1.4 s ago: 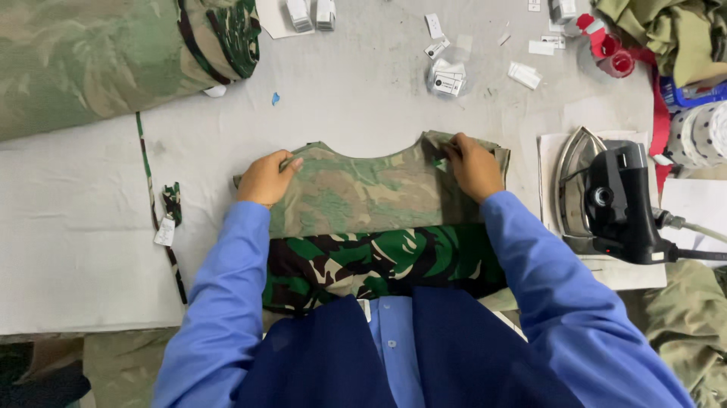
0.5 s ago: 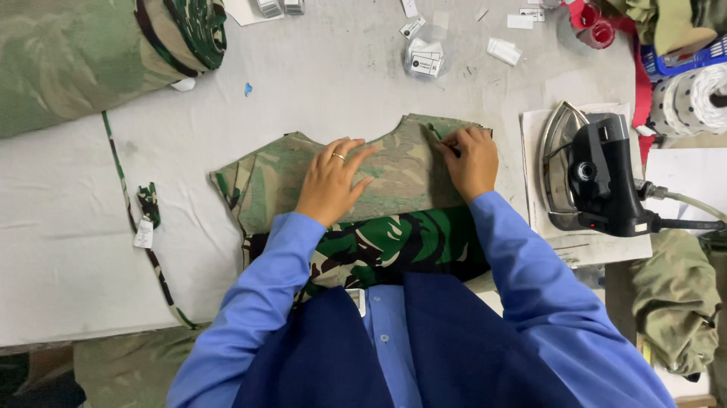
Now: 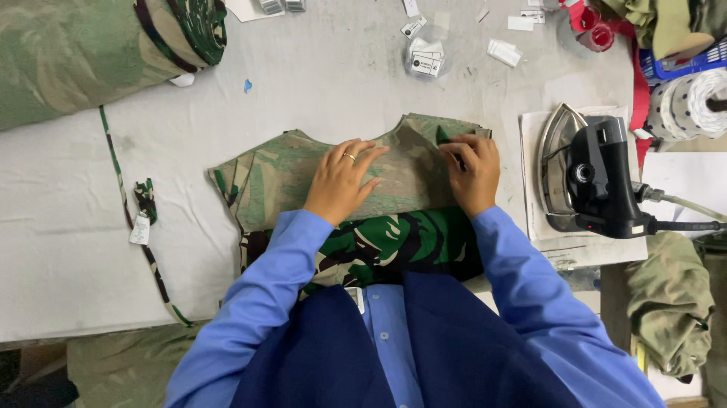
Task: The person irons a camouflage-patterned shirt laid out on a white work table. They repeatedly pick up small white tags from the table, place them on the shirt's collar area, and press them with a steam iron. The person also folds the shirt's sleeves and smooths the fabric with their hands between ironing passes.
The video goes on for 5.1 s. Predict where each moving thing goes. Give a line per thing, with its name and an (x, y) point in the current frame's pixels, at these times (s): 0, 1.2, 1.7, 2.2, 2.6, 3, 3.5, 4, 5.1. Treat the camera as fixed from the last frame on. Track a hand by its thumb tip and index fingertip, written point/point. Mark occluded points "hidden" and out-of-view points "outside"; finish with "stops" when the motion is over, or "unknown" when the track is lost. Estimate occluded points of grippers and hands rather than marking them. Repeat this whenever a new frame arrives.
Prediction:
camouflage shirt panel: (363, 181) (367, 245) stops
small white size tag: hidden hidden hidden hidden (424, 48) (436, 43) (388, 123) (358, 170) (359, 171)
left hand: (376, 182)/(382, 151) (343, 194)/(337, 150) (318, 180)/(304, 143) (318, 180)/(304, 143) (318, 180)/(304, 143) (318, 179)/(305, 142) (330, 181)/(324, 148) (339, 173)/(289, 137) (319, 166)/(274, 134)
right hand: (444, 151)/(443, 149) (426, 71)/(432, 54) (433, 55)/(435, 48) (432, 57)/(430, 58) (427, 54)/(424, 54) (440, 44)/(443, 42) (399, 116)/(392, 110) (372, 173)/(395, 157) (440, 153)/(456, 130)

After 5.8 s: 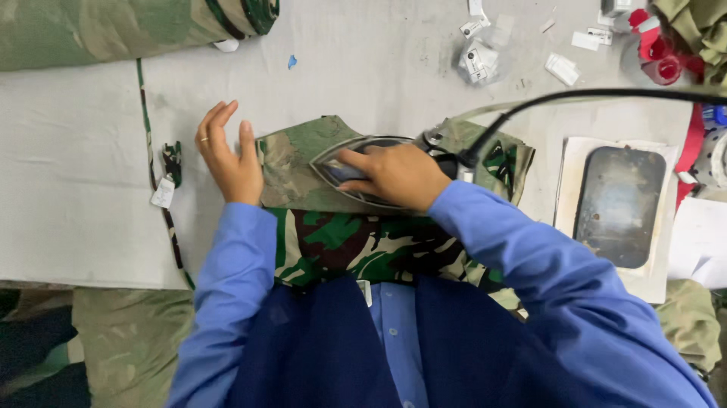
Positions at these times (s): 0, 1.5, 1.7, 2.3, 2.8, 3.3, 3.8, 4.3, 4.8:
black steam iron: (386, 173) (624, 211) stops
camouflage shirt panel: (384, 244) (395, 247) (394, 222) (392, 177) stops
small white size tag: hidden hidden hidden hidden (478, 58) (410, 158) (390, 172) (395, 167) (394, 166)
left hand: (243, 123)/(236, 107) (352, 232)/(359, 229) (304, 215)/(298, 207) (296, 124)/(277, 94) (342, 151)/(313, 115) (397, 179)/(389, 143) (376, 172)/(354, 142) (379, 170)/(333, 124) (379, 169)/(334, 123)
right hand: (343, 190)/(345, 158) (454, 247)/(451, 235) (503, 222)/(495, 207) (497, 126)/(518, 113) (479, 67)/(488, 62) (412, 168)/(417, 154) (397, 167)/(398, 161) (408, 171)/(436, 161) (407, 173)/(436, 162)

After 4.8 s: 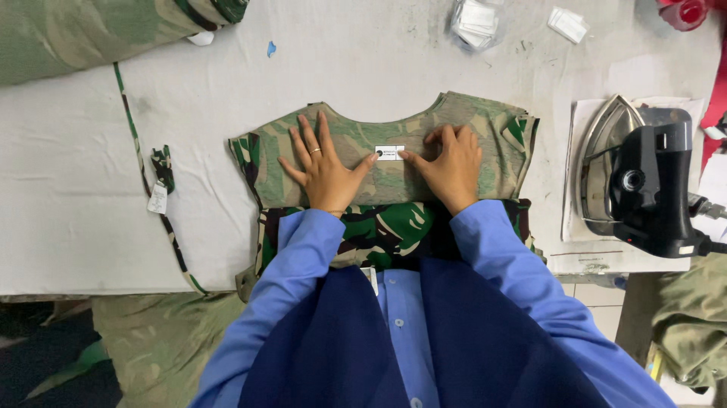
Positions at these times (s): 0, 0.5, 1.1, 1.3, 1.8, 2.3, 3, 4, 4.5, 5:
black steam iron: (641, 180) (641, 180) (641, 180) (641, 180) (641, 180) (637, 173) (465, 154) (652, 187) stops
camouflage shirt panel: (393, 232) (393, 232) (393, 232) (393, 232) (393, 232) (393, 232) (393, 232) (393, 232) (394, 227) (386, 166)
left hand: (373, 158)/(321, 114) (374, 158)/(325, 116) (373, 157)/(323, 116) (372, 158)/(323, 116) (374, 160)/(323, 118) (376, 160)/(325, 115) (373, 160)/(323, 118) (283, 164)/(271, 151) (370, 229)/(375, 225) (319, 140)/(297, 134)
right hand: (403, 160)/(432, 145) (402, 156)/(432, 147) (404, 158)/(433, 146) (403, 157)/(433, 146) (470, 141)/(499, 127) (642, 131)/(669, 121) (434, 184)/(432, 150) (572, 154)/(611, 117) (406, 258)/(422, 232) (466, 126)/(478, 123)

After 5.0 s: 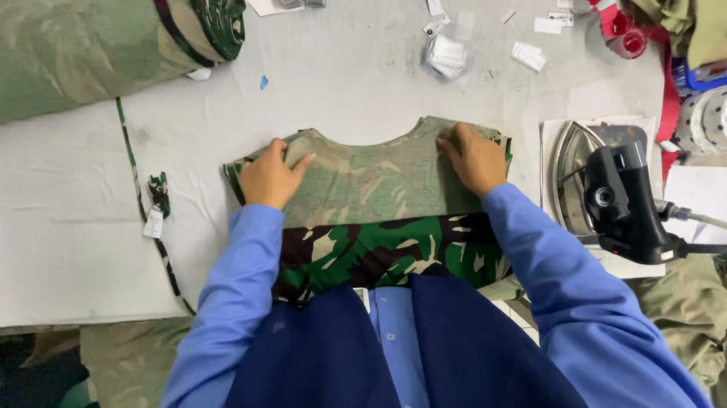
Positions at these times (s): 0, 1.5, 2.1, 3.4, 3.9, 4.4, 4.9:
black steam iron: (613, 195) (613, 195) (613, 195) (613, 195) (440, 163) (525, 168) (616, 186)
small white size tag: hidden (474, 47) (377, 173) (371, 173) stops
left hand: (308, 159)/(286, 154) (341, 176)/(324, 138) (334, 171)/(310, 136) (333, 166)/(293, 135) (256, 155)/(245, 162) (255, 158)/(243, 166) (304, 181)/(299, 180)
right hand: (444, 142)/(455, 140) (473, 42)/(476, 33) (373, 170)/(372, 159) (520, 141)/(563, 124) (400, 185)/(408, 142) (505, 142)/(529, 126) (432, 223)/(431, 205)

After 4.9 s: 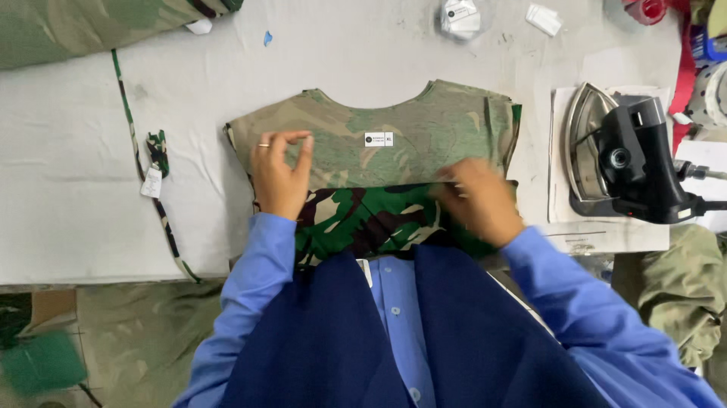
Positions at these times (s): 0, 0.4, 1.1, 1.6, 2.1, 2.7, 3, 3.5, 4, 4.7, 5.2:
black steam iron: (627, 156) (627, 156) (627, 156) (627, 156) (627, 156) (627, 156) (627, 156) (627, 156) (620, 155) (397, 133) (612, 151)
camouflage shirt panel: (384, 218) (384, 216) (375, 153) stops
small white size tag: hidden hidden hidden hidden (460, 19) (380, 147) (378, 141) stops
left hand: (311, 140)/(306, 140) (382, 220)/(376, 200) (294, 113)/(278, 114) (357, 169)/(357, 134) (335, 138)/(310, 98) (318, 133)/(276, 100) (363, 149)/(310, 105) (364, 145)/(310, 103) (284, 122)/(255, 96) (259, 119)/(249, 126) (266, 124)/(246, 113)
right hand: (439, 191)/(439, 172) (394, 202)/(401, 200) (479, 100)/(475, 95) (404, 182)/(402, 145) (460, 24)/(460, 10) (389, 148)/(406, 133) (389, 145)/(416, 131) (388, 144)/(413, 132) (623, 104)/(652, 98) (346, 162)/(352, 127) (598, 103)/(623, 100)

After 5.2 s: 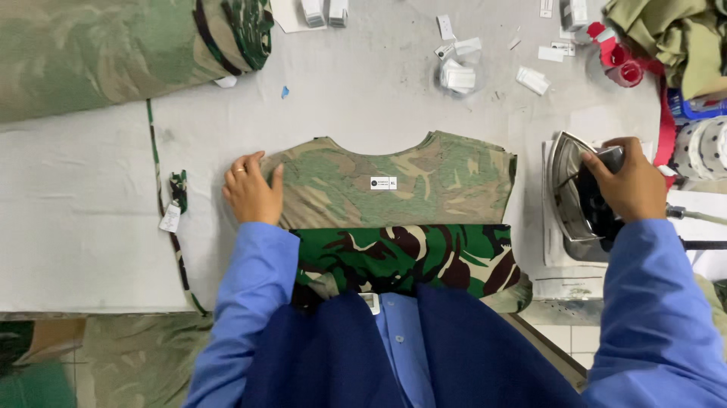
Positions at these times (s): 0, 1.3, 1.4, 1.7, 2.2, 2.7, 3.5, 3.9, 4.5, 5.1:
camouflage shirt panel: (392, 258) (381, 205) (381, 201) (380, 196) (379, 193) (379, 194) (371, 192) stops
left hand: (280, 167)/(262, 156) (317, 165)/(305, 165) (320, 169)/(304, 169) (301, 155)/(293, 156) (364, 224)/(362, 206) (340, 187)/(340, 172) (347, 272)/(337, 259) (311, 255)/(293, 260) (346, 252)/(335, 235) (386, 185)/(395, 195)
right hand: (586, 154)/(609, 151) (455, 155)/(468, 157) (447, 160)/(467, 165) (471, 148)/(473, 144) (391, 242)/(393, 203) (326, 238)/(334, 229) (452, 92)/(456, 77) (455, 90)/(459, 78) (455, 88)/(463, 63) (388, 194)/(392, 179)

